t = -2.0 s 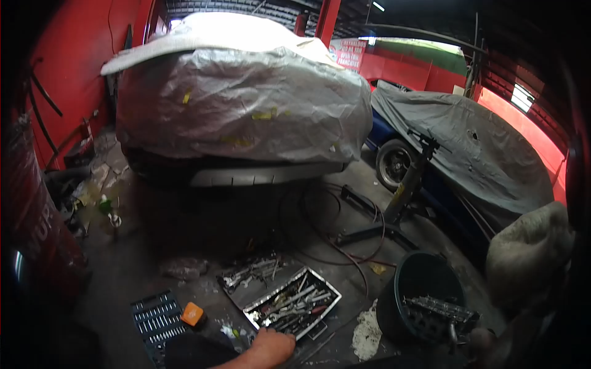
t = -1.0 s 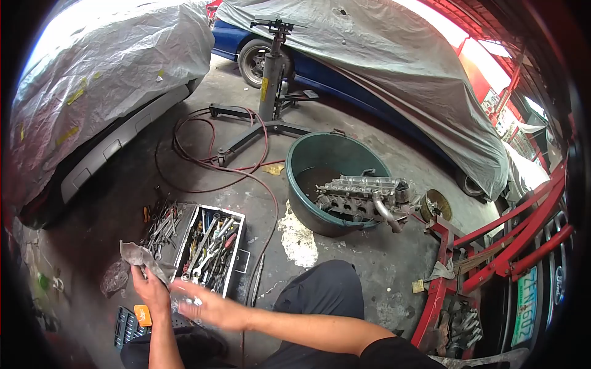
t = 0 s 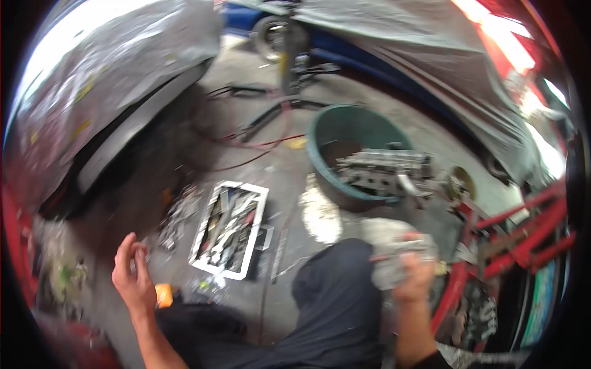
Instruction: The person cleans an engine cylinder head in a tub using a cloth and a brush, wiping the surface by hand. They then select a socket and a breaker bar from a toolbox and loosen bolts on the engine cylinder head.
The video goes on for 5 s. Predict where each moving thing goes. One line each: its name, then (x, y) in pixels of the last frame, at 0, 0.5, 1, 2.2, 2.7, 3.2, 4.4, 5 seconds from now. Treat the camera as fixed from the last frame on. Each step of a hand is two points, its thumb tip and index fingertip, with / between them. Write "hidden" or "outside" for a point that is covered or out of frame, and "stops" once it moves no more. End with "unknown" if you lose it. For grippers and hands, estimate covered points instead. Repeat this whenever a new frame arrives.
grey cloth rag: (395, 247) hidden hidden (479, 190) (433, 194) (430, 188) (422, 217) (415, 232)
metal engine cylinder head: (386, 173) (386, 173) (386, 173) (386, 173) (386, 173) (392, 172) (371, 188) (367, 197)
green plastic tub: (360, 155) (360, 155) (360, 155) (360, 155) (359, 157) (364, 154) (353, 178) (351, 186)
left hand: (139, 252)/(135, 237) (234, 349)/(236, 352) (239, 329)/(240, 334) (219, 263)/(210, 252) (364, 189)/(362, 199) (363, 189)/(357, 196) (359, 224)/(355, 228) (351, 236)/(348, 241)
right hand: (402, 256)/(402, 239) (360, 265)/(361, 254) (385, 281)/(388, 275) (477, 194)/(478, 182) (423, 197)/(439, 185) (422, 196)/(440, 176) (424, 218)/(425, 211) (421, 234)/(421, 225)

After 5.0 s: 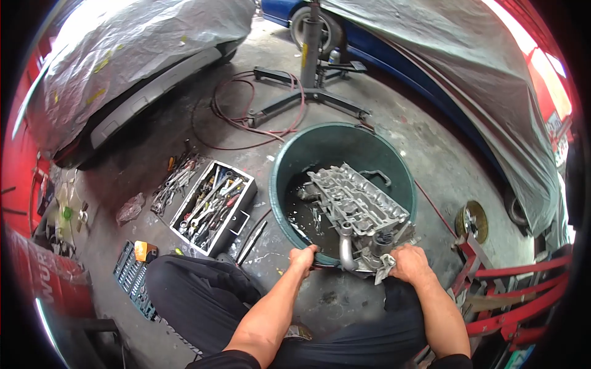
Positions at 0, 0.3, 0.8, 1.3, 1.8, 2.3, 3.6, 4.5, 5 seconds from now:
grey cloth rag: (384, 266) (375, 285) (434, 251) (412, 255) (408, 248) (416, 195) (408, 167) (383, 187) (387, 187)
metal engine cylinder head: (356, 210) (350, 220) (351, 223) (349, 224) (351, 222) (367, 212) (358, 182) (348, 180) (350, 176)
green plastic tub: (343, 194) (338, 207) stops
left hand: (316, 247)/(313, 251) (305, 258)/(302, 262) (316, 273)/(300, 275) (343, 271)/(328, 261) (342, 266)/(329, 261) (336, 196)/(334, 205) (353, 177)/(345, 154) (315, 140)/(311, 124) (308, 143)/(300, 150)
right hand: (391, 270)/(395, 260) (383, 288)/(385, 277) (428, 254)/(429, 247) (406, 246)/(404, 242) (397, 246)/(399, 240) (408, 185)/(405, 180) (395, 155)/(405, 156) (373, 173)/(371, 177) (376, 169)/(374, 175)

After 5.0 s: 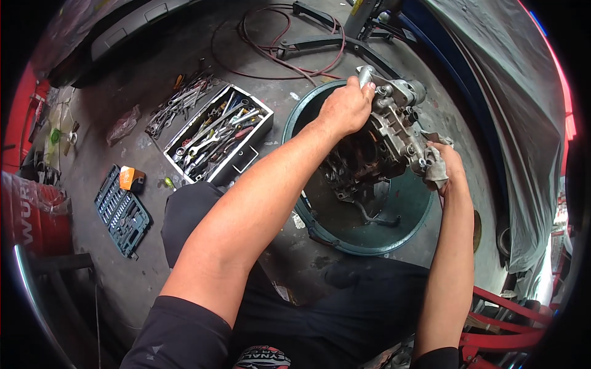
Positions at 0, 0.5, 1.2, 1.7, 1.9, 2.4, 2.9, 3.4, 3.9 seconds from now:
grey cloth rag: (436, 166) (427, 167) (424, 108) (426, 107) (422, 105) (419, 105) stops
metal engine cylinder head: (383, 138) (374, 133) (377, 123) (368, 128) (364, 127) (361, 129) stops
left hand: (371, 85)/(354, 90) (379, 72)/(364, 78) (390, 61)/(382, 71) (359, 176)/(352, 153) (373, 174)/(358, 141) (374, 177)/(352, 148) (376, 185)/(354, 153) (376, 203)/(354, 184) (347, 181)/(338, 175)
right hand: (430, 142)/(425, 148) (428, 150)/(423, 149) (405, 106)/(422, 80) (408, 106)/(425, 80) (403, 107)/(421, 77) (398, 107)/(418, 77) (398, 105)/(416, 76) stops

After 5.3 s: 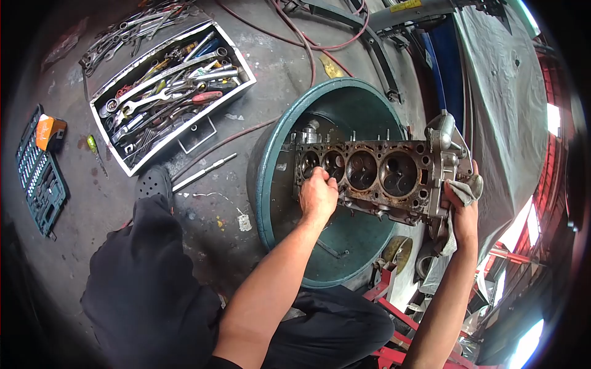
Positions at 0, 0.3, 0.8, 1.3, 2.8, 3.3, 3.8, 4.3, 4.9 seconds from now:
grey cloth rag: (464, 193) (464, 193) (461, 193) (460, 194) (452, 196) (430, 222) (436, 212) (450, 195) (460, 194)
metal engine cylinder head: (383, 173) (383, 173) (383, 174) (379, 173) (393, 180) (430, 190) (435, 183) (390, 180) (378, 175)
white and blue toothbrush: hidden hidden hidden hidden (270, 196) (270, 196) (291, 236) (308, 201) (337, 210)
left hand: (333, 180)/(325, 177) (357, 188)/(349, 191) (376, 199)/(366, 205) (371, 201)/(364, 214) (316, 263)/(313, 257) (293, 214)/(287, 202) (282, 225)/(275, 215) (307, 216)/(302, 217) (338, 223)/(337, 229)

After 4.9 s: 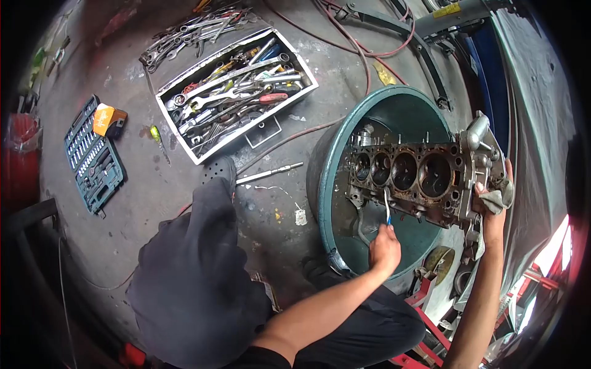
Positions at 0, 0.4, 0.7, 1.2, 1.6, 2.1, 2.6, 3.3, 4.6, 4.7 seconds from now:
metal engine cylinder head: (425, 177) (425, 178) (425, 177) (426, 175) (427, 176) (431, 177) (427, 177) (450, 186) (467, 227) (466, 231)
white and blue toothbrush: (387, 208) (392, 215) (386, 197) (389, 164) (387, 161) (373, 169) (388, 203) (376, 239) hidden hidden
left hand: (387, 221)/(385, 227) (397, 230)/(393, 236) (393, 215)/(387, 222) (382, 182)/(379, 180) (383, 179)/(381, 181) (376, 188)/(373, 189) (391, 219)/(387, 221) (368, 245)/(365, 244) (400, 179)/(395, 162) (422, 163)/(413, 152)
right hand: (480, 185)/(502, 162) (479, 185)/(499, 161) (481, 183)/(506, 161) (478, 187)/(498, 164) (479, 187)/(504, 163) (478, 187)/(502, 162) (478, 186)/(503, 161) (476, 186)/(500, 162) (483, 202)/(507, 181) (483, 203)/(507, 182)

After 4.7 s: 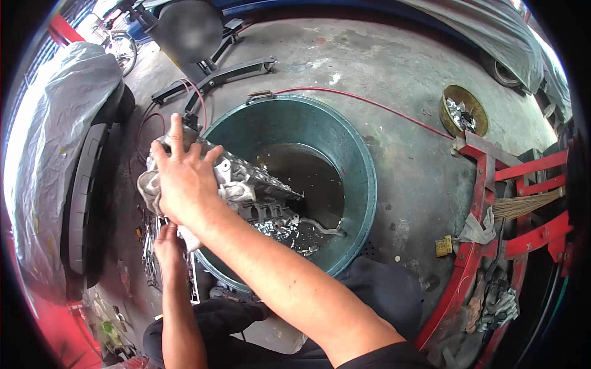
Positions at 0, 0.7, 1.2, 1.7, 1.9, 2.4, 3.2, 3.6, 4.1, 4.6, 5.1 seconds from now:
grey cloth rag: (155, 192) (216, 207) (502, 220) (483, 233) (483, 233) (483, 233) hidden hidden hidden hidden hidden
metal engine cylinder head: (226, 192) (218, 186) (223, 186) (214, 189) (213, 190) (214, 200) (246, 174) (249, 161) (249, 161) (257, 166) (269, 161)
small piece of sandpaper: (444, 246) (444, 246) (444, 246) (440, 243) (447, 242) (407, 210) (277, 127) (150, 214) (197, 271) (223, 236) (227, 237)
left hand: (174, 224)/(176, 220) (163, 188)/(143, 174) (161, 192)/(152, 178) (157, 197)/(147, 183) (166, 198)/(149, 182) (170, 201)/(153, 182) (177, 197)/(154, 178) (165, 244)/(165, 240) (220, 256)/(230, 249) (245, 231)/(234, 219) (249, 231)/(241, 220)
right hand: (175, 189)/(163, 142) (210, 179)/(204, 168) (509, 211)/(514, 206) (439, 239)/(443, 237) (430, 234)/(438, 228) (288, 149)/(286, 148) (282, 136)/(291, 133) (188, 190)/(202, 192) (227, 295)/(215, 275) (147, 162)/(151, 143) (151, 154)/(161, 131)

